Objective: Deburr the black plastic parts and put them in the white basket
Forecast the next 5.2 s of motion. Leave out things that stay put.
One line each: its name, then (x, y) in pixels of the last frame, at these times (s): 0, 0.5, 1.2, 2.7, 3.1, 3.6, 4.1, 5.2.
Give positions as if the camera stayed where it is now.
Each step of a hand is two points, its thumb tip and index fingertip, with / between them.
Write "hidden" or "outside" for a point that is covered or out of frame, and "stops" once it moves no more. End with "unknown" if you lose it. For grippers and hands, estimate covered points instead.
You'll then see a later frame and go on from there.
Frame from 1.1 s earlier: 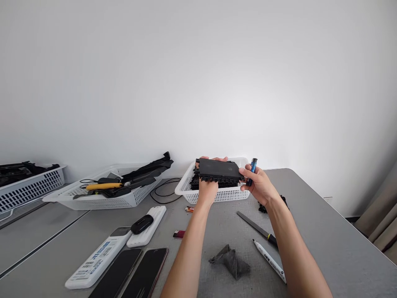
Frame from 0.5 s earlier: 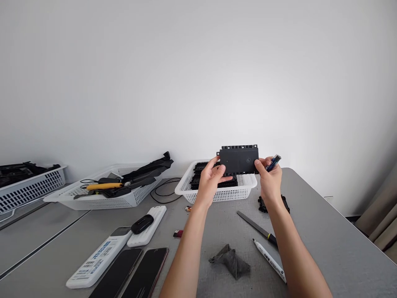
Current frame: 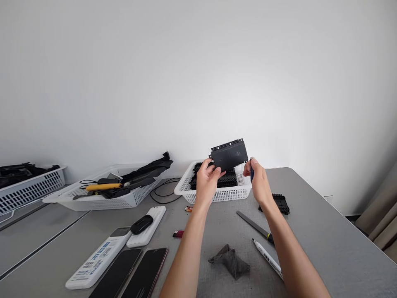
black plastic part: (229, 155) (239, 157) (245, 160) (227, 155) (231, 165) (237, 205) (238, 204) (228, 197)
blue lighter: (252, 171) (238, 184) (239, 185) (234, 191) (235, 230) (238, 236) stops
metal file with yellow and black handle: (260, 230) (260, 230) (260, 230) (260, 230) (260, 230) (260, 230) (260, 230) (265, 194)
left hand: (223, 166)/(218, 159) (229, 168)/(225, 158) (231, 169)/(228, 158) (218, 165)/(211, 159) (219, 171)/(213, 168) (216, 215)/(220, 214) (228, 205)/(228, 199) (220, 196)/(213, 194)
right hand: (253, 159)/(250, 173) (235, 170)/(237, 183) (235, 172)/(237, 184) (230, 188)/(233, 200) (233, 236)/(231, 236) (255, 197)/(253, 206) (249, 209)/(251, 213) (269, 199)/(268, 204)

